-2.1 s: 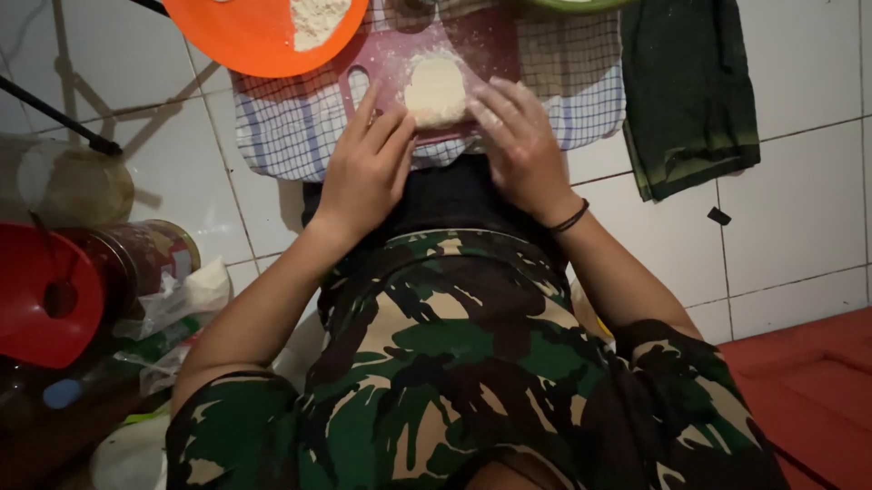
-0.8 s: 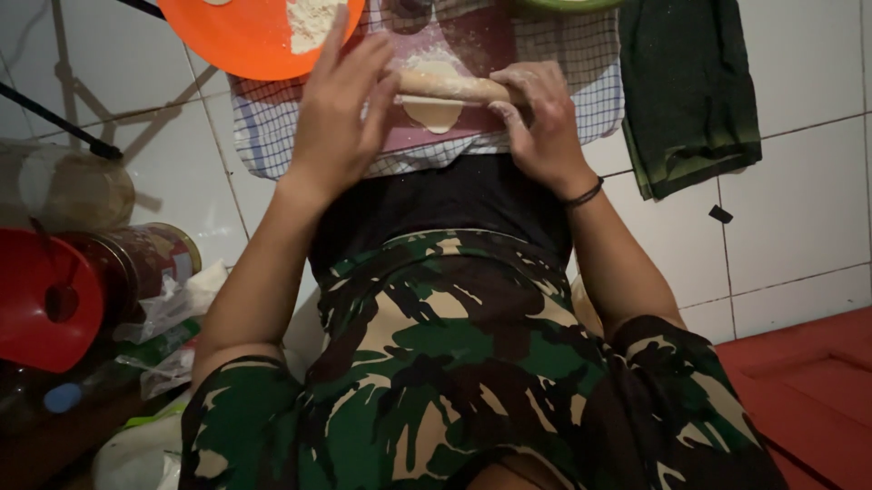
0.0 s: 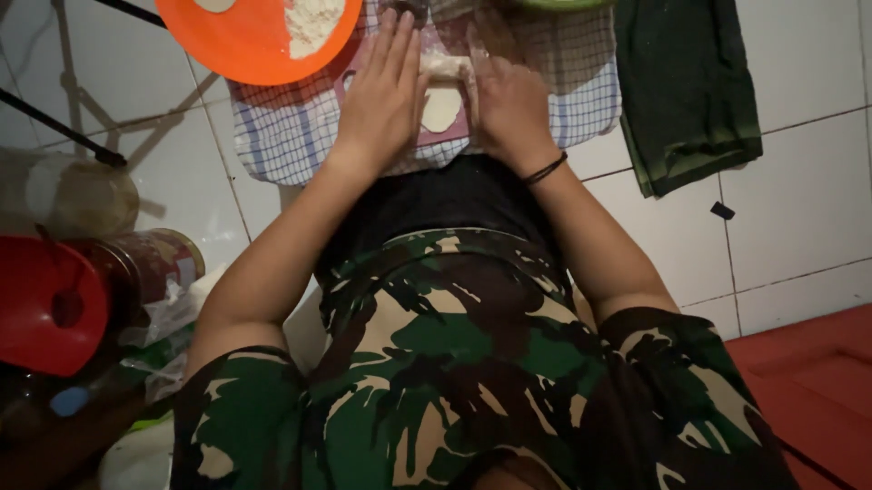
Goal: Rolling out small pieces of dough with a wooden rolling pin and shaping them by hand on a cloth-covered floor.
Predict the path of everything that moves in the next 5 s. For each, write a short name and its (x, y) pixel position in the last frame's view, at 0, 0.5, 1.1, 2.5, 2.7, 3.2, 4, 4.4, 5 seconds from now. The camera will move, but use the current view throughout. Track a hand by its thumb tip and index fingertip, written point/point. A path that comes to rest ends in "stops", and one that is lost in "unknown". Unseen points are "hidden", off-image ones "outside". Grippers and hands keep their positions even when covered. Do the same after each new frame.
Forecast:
wooden rolling pin: (444, 65) (445, 77) (440, 52) (507, 49) stops
metal ring cutter: (405, 5) (405, 5) (405, 5) (405, 5) outside (410, 67) (405, 86) (406, 87) (424, 83)
left hand: (432, 75)/(413, 28) (435, 100)/(419, 52) (428, 64)/(423, 21) (365, 66)/(361, 37) (364, 69)/(361, 39) (359, 75)/(354, 37) (386, 72)/(388, 52) (390, 73)/(392, 57) (417, 74)/(417, 62)
right hand: (466, 73)/(473, 44) (466, 94)/(477, 47) (465, 75)/(460, 29) (402, 29)/outside (384, 9)/outside (434, 97)/(452, 31) (432, 123)/(438, 53) (434, 124)/(440, 57) (483, 56)/(468, 48)

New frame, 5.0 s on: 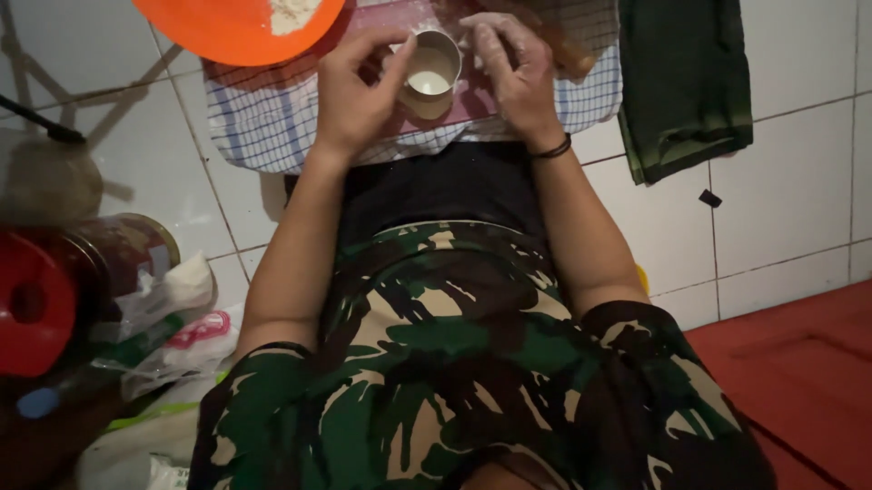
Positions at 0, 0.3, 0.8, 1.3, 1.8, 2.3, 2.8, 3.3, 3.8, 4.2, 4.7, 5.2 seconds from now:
metal ring cutter: (431, 65) (427, 65) (424, 68) (426, 70) (427, 69) (423, 66) (422, 66) (421, 67) (420, 65) (422, 67) (421, 62) (416, 31)
left hand: (411, 52)/(411, 39) (407, 52)/(411, 40) (404, 53)/(410, 54) (408, 52)/(411, 58) (406, 53)/(411, 60) (404, 51)/(404, 62) (402, 54)/(405, 66) (401, 57)/(403, 71) (400, 61)/(400, 77) (403, 52)/(402, 70) (380, 42)/(389, 36) (369, 46)/(379, 38)
right hand: (481, 35)/(465, 25) (454, 51)/(453, 37) (449, 54)/(449, 42) (450, 54)/(454, 53) (447, 52)/(452, 56) (446, 47)/(455, 52) (442, 44)/(450, 48) (434, 38)/(444, 42) (438, 38)/(439, 31) (437, 44)/(449, 42) (418, 122)/(419, 54) (410, 54)/(432, 22)

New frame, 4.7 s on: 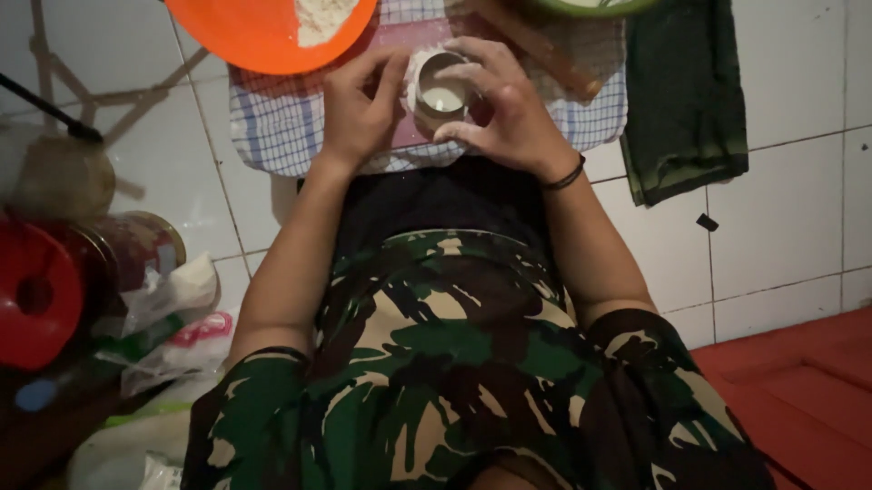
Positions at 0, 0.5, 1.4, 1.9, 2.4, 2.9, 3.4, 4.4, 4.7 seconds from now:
metal ring cutter: (444, 84) (444, 56) outside stops
flat dough round: (441, 99) (441, 99) (441, 99) (441, 99) (441, 99) (437, 83) stops
dough trimming scrap: hidden hidden hidden (459, 86) (448, 29) (460, 27) stops
left hand: (405, 64)/(412, 59) (393, 67)/(403, 60) (394, 67)/(401, 61) (396, 67)/(406, 61) (427, 86)/(411, 79) (439, 114)/(427, 70) (431, 109)/(428, 83) (421, 103)/(416, 66) (416, 97)/(414, 59)
right hand: (435, 140)/(440, 76) (431, 77)/(455, 48) (450, 131)/(446, 118) (462, 92)/(459, 83) (466, 23)/(469, 9) (459, 95)/(460, 75) (453, 101)/(449, 90) (444, 122)/(432, 101) (448, 104)/(445, 79)

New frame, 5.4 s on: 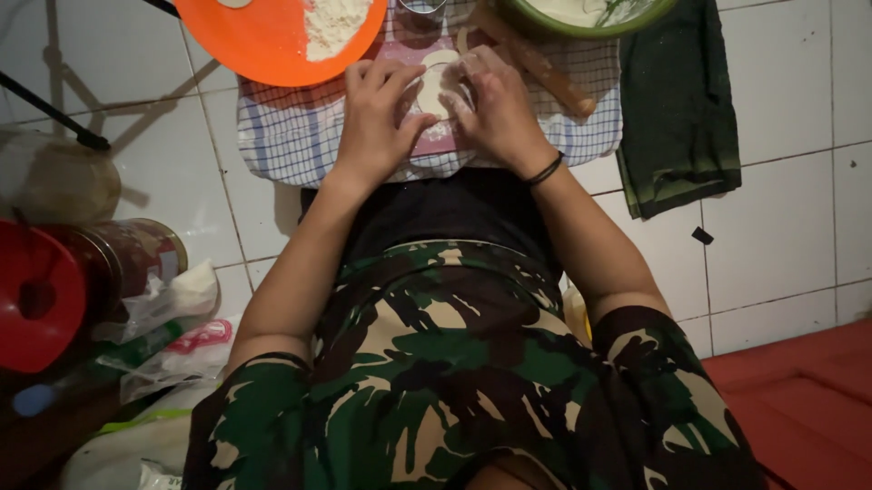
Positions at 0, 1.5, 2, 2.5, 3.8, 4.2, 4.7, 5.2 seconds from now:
flat dough round: (436, 90) hidden hidden hidden outside stops
dough trimming scrap: (462, 37) hidden hidden hidden (464, 46) (451, 52) (450, 57) (449, 69)
left hand: (429, 118)/(424, 71) outside unknown
right hand: (449, 97)/(453, 80) outside unknown

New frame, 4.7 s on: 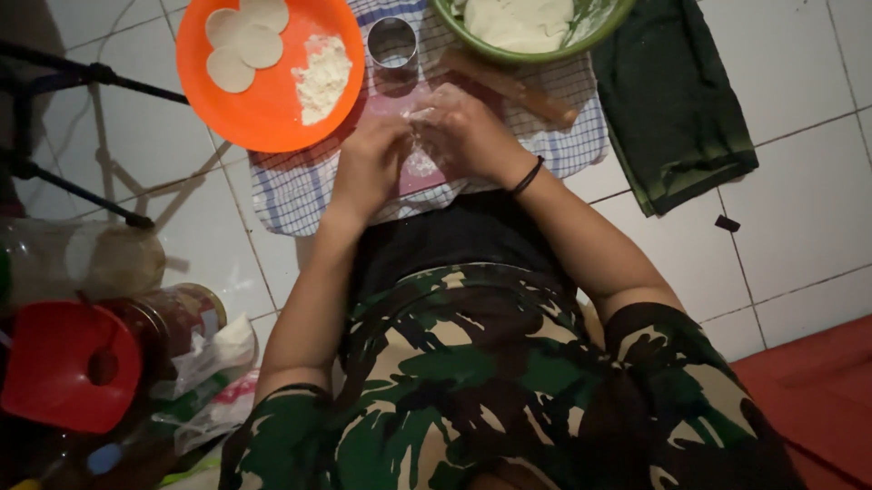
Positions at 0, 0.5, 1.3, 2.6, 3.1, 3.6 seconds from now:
left hand: (406, 147)/(411, 131) (411, 158)/(412, 137) (407, 148)/(403, 131) (429, 146)/(426, 133) (419, 152)/(423, 135) (418, 152)/(421, 136)
right hand: (425, 142)/(408, 120) (423, 147)/(420, 135) (424, 149)/(410, 128) (448, 141)/(438, 136) (446, 150)/(429, 130) (434, 140)/(425, 131)

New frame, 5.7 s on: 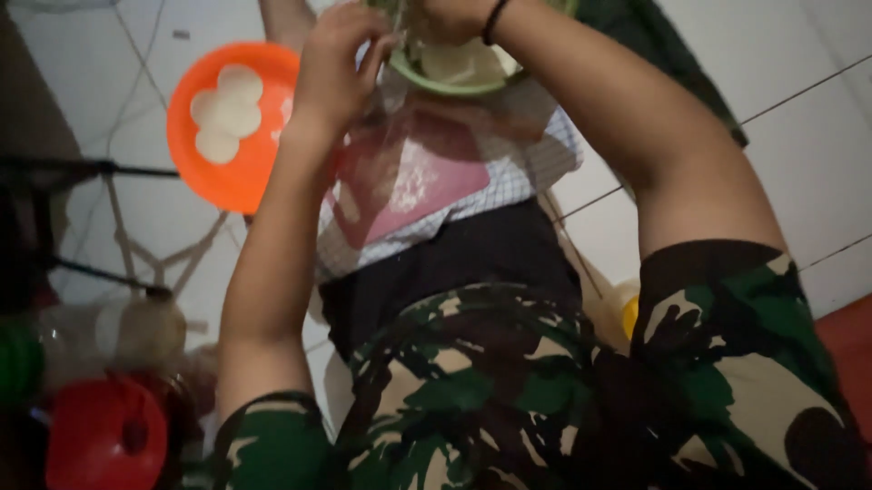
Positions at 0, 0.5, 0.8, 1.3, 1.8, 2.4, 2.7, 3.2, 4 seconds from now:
left hand: (391, 41)/(389, 39) (466, 50)/outside (481, 76)/(477, 25) (488, 87)/(492, 35) (515, 75)/(504, 55) (518, 70)/(506, 47) (516, 72)/(497, 48) stops

